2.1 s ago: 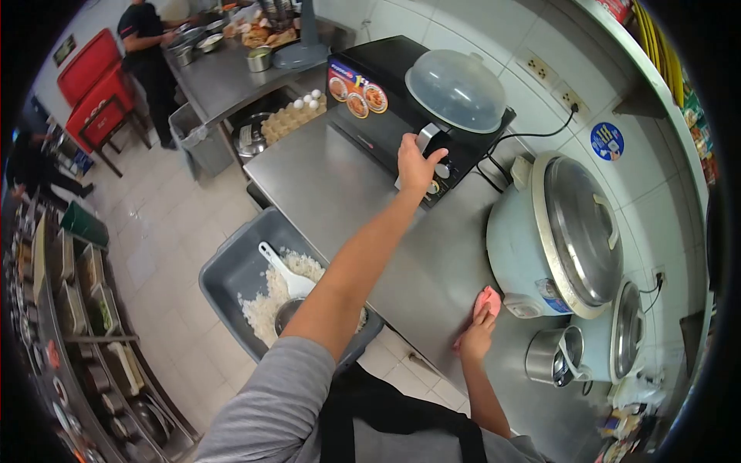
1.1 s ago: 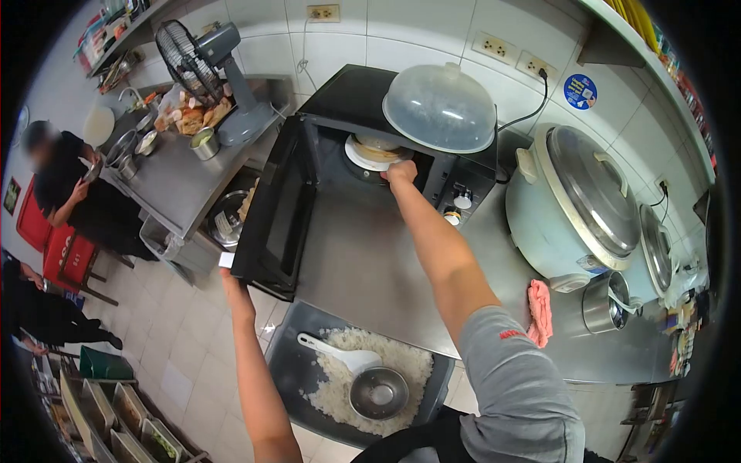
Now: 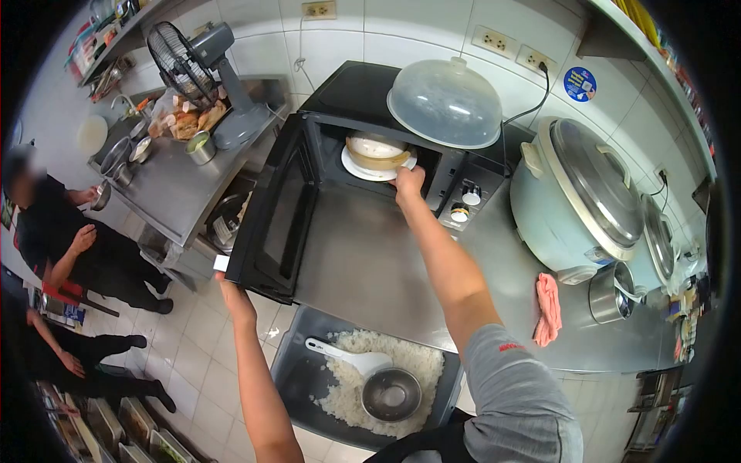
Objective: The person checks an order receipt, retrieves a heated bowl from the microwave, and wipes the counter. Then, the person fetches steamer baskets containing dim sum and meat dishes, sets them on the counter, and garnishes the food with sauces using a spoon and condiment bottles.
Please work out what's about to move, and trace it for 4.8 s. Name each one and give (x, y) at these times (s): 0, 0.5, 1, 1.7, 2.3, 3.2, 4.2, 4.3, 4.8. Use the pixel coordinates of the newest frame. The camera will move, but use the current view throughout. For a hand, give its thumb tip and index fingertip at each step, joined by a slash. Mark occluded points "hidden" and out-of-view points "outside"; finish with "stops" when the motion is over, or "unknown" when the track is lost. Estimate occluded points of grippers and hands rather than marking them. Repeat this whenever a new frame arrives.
black microwave door: (274, 211) (297, 217) (382, 184) hidden hidden hidden hidden hidden hidden
pink cloth: (546, 308) (546, 308) (546, 308) (545, 306) (627, 345) (653, 318) (665, 360) stops
tan clay pot: (377, 155) (399, 224) (548, 353) (640, 411) (662, 384) (667, 350) (669, 341) stops
cream ceramic pot lid: (376, 146) (395, 209) (536, 341) (635, 407) (659, 383) (666, 349) (670, 339) stops
white round plate: (375, 164) (388, 235) (526, 357) (627, 412) (652, 384) (659, 352) (661, 343) stops
left hand: (216, 274)/(227, 255) (251, 272)/(259, 256) (433, 215)/(421, 216) (559, 315)/(559, 299) (628, 354)/(632, 346) (656, 324)/(658, 318) (669, 356)/(670, 353) stops
right hand: (397, 167)/(401, 161) (419, 251)/(425, 239) (539, 373)/(542, 361) (620, 429)/(621, 426) (647, 402)/(645, 402) (658, 366)/(658, 365) (663, 366)/(663, 364) stops

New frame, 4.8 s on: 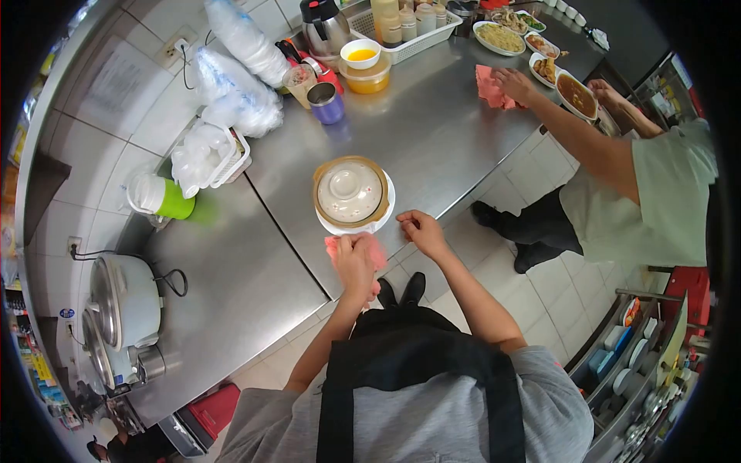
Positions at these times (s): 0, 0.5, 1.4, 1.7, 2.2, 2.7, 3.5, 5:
pink cloth: (357, 255) (351, 261) (319, 282) stops
cream ceramic pot lid: (350, 190) (344, 191) (342, 190) (379, 136) (418, 176) stops
left hand: (366, 246)/(367, 239) (369, 253)/(371, 244) (325, 270)/(322, 266) (320, 264)/(316, 256) (305, 172)/(310, 169) (314, 176)/(321, 173) (312, 181)/(318, 177) (297, 290)/(298, 289)
right hand: (405, 223)/(400, 219) (358, 183)/(354, 177) (338, 199)/(343, 171) (373, 142)/(385, 111) (411, 180)/(419, 155) (388, 204)/(385, 199) (389, 202)/(388, 191) (454, 29)/(453, 23)

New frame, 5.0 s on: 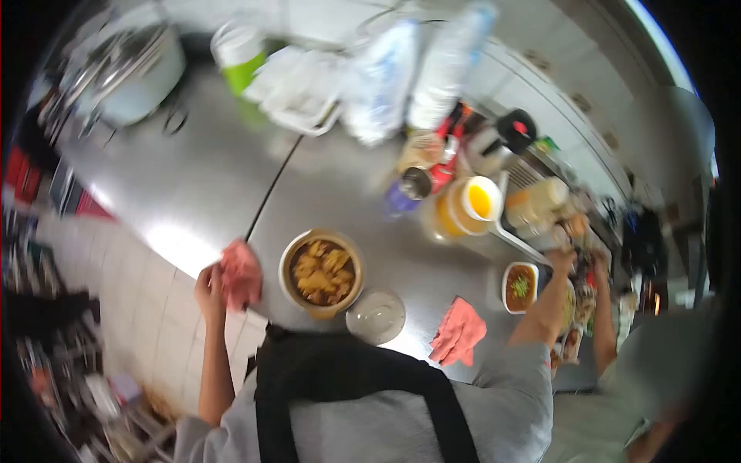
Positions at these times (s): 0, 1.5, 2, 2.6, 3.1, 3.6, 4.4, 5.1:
pink cloth: (240, 275) (237, 270) (239, 269) (241, 270) (237, 270) (237, 270) (241, 271) (288, 308)
pink cloth: (459, 332) (459, 332) (459, 332) (459, 332) (459, 332) (459, 332) (421, 327) (334, 325)
tan clay pot: (323, 273) (323, 273) (323, 273) (323, 273) (323, 273) (323, 273) (323, 273) (377, 244)
cream ceramic pot lid: (375, 316) (375, 316) (380, 311) (345, 264) (340, 254) (340, 254) (340, 254) (374, 222)
white round plate: (318, 272) (318, 272) (318, 272) (318, 272) (322, 273) (355, 275) (373, 261) (375, 261)
small condiment bottle: hidden (428, 266) (430, 266) (430, 266) (430, 266) (567, 285) (558, 249) (558, 249)
left hand: (215, 269)/(218, 266) (254, 277)/(254, 264) (254, 276)/(252, 262) (249, 277)/(251, 262) (286, 276)/(288, 260) (317, 276)/(317, 265) (255, 278)/(255, 262) (331, 332)/(335, 305)
right hand: (551, 257)/(557, 253) (414, 269)/(444, 255) (364, 325)/(384, 307) (305, 288)/(314, 258) (402, 295)/(439, 281) (561, 277)/(578, 285) (418, 329)/(435, 316) (391, 292)/(396, 289)

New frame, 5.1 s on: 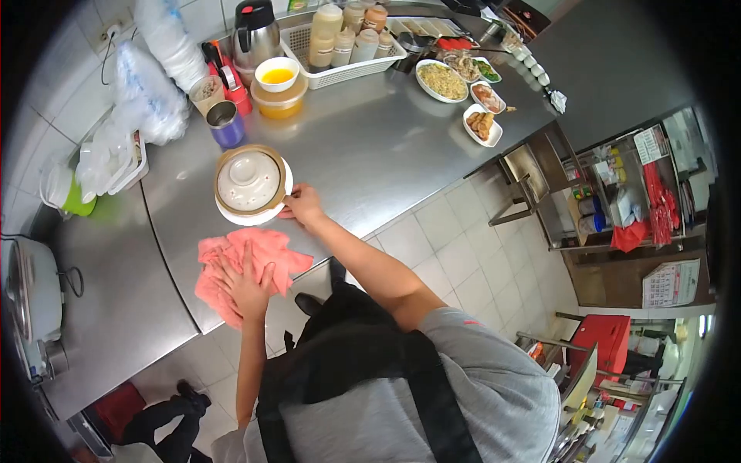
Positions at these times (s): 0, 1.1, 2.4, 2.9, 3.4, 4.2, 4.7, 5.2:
pink cloth: (226, 281) (242, 261) stops
pink cloth: (269, 257) (287, 224) stops
tan clay pot: (250, 182) (398, 144) hidden hidden hidden hidden (442, 123) (442, 123)
cream ceramic pot lid: (248, 178) (385, 141) hidden hidden hidden hidden (445, 119) (445, 119)
white round plate: (254, 190) (411, 149) hidden hidden hidden hidden (436, 131) (436, 131)
bamboo steamer with dumplings: hidden hidden outside outside outside outside (522, 456) (515, 374)
bamboo steamer with dumplings: hidden hidden outside outside outside outside (517, 454) (507, 385)
white round plate: hidden hidden outside outside outside outside (513, 450) (500, 385)
left hand: (274, 265)/(251, 242) (399, 161)/(385, 155) (497, 388)/(490, 389) (487, 451)/(481, 449) outside outside (527, 457)/(528, 448) (511, 383)/(503, 368)
right hand: (284, 194)/(288, 189) (440, 157)/(439, 155) (363, 413)/(361, 411) outside outside outside outside/(516, 455) (531, 379)/(522, 366)

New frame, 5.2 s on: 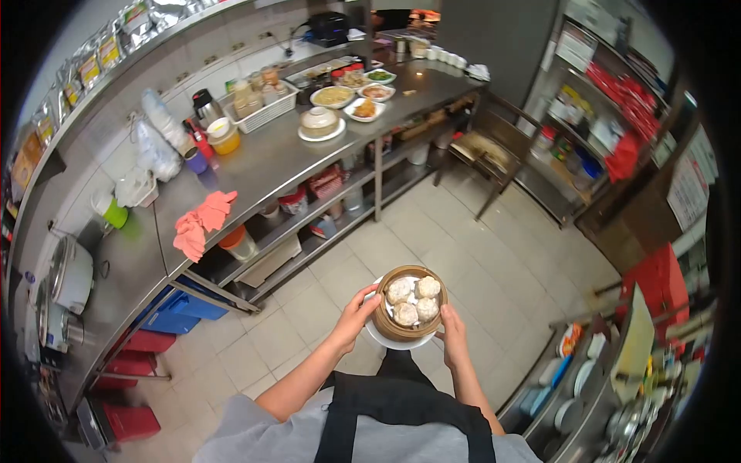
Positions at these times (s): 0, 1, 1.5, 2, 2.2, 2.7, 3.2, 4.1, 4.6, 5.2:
small condiment bottle: hidden (278, 88) (278, 88) (278, 88) (280, 92) (264, 103) (260, 115) (243, 136) (228, 150) (245, 131)
bamboo steamer with dumplings: (412, 300) (261, 140) (239, 137) (241, 174) stops
bamboo steamer with dumplings: (405, 318) (266, 150) (260, 138) stops
white round plate: (401, 323) (269, 157) (264, 145) stops
left hand: (379, 296)/(378, 287) (244, 140)/(244, 149) (246, 142)/(220, 139) (255, 179)/(227, 179) (249, 179)/(221, 178) (240, 184)/(217, 185) (239, 186)/(216, 191) (233, 182)/(214, 184) (230, 193)/(213, 196) (231, 182)/(226, 185)
right hand: (446, 307)/(441, 299) (273, 124)/(272, 131) (252, 120)/(254, 125) (264, 97)/(269, 93) (277, 97)/(283, 88) (273, 104)/(260, 98) (263, 111)/(255, 114) (249, 133)/(237, 134) (228, 142)/(222, 146) (250, 130)/(239, 126)

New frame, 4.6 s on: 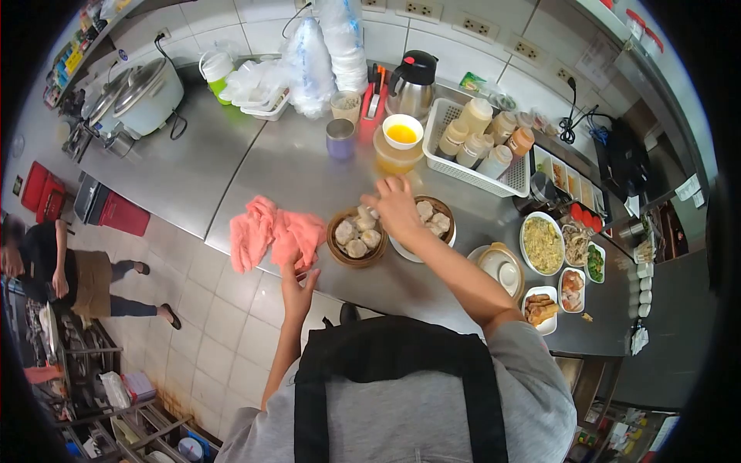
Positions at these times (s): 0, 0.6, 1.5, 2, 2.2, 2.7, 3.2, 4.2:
small condiment bottle: (370, 212) (413, 220) (513, 172) stops
bamboo steamer with dumplings: (357, 236) (357, 236) (366, 229) (436, 215) (434, 216) (430, 217) (431, 214) (412, 235)
bamboo steamer with dumplings: (430, 222) (430, 222) (430, 222) (425, 235) (422, 235) (418, 235) (420, 232) (405, 250)
white round plate: (423, 231) (423, 231) (423, 231) (423, 231) (423, 231) (414, 240) (416, 238) (401, 256)
left hand: (317, 272)/(298, 252) (336, 250)/(331, 239) (343, 234)/(338, 232) (419, 205)/(413, 200) (417, 207)/(411, 202) (410, 205)/(403, 196) (406, 205)/(402, 197) (362, 225)/(371, 222)
right hand: (379, 205)/(368, 198) (417, 232)/(412, 208) (460, 225)/(459, 211) (463, 243)/(468, 226) (456, 245)/(465, 228) (452, 245)/(460, 231) (448, 246)/(458, 226) (423, 275)/(437, 268)

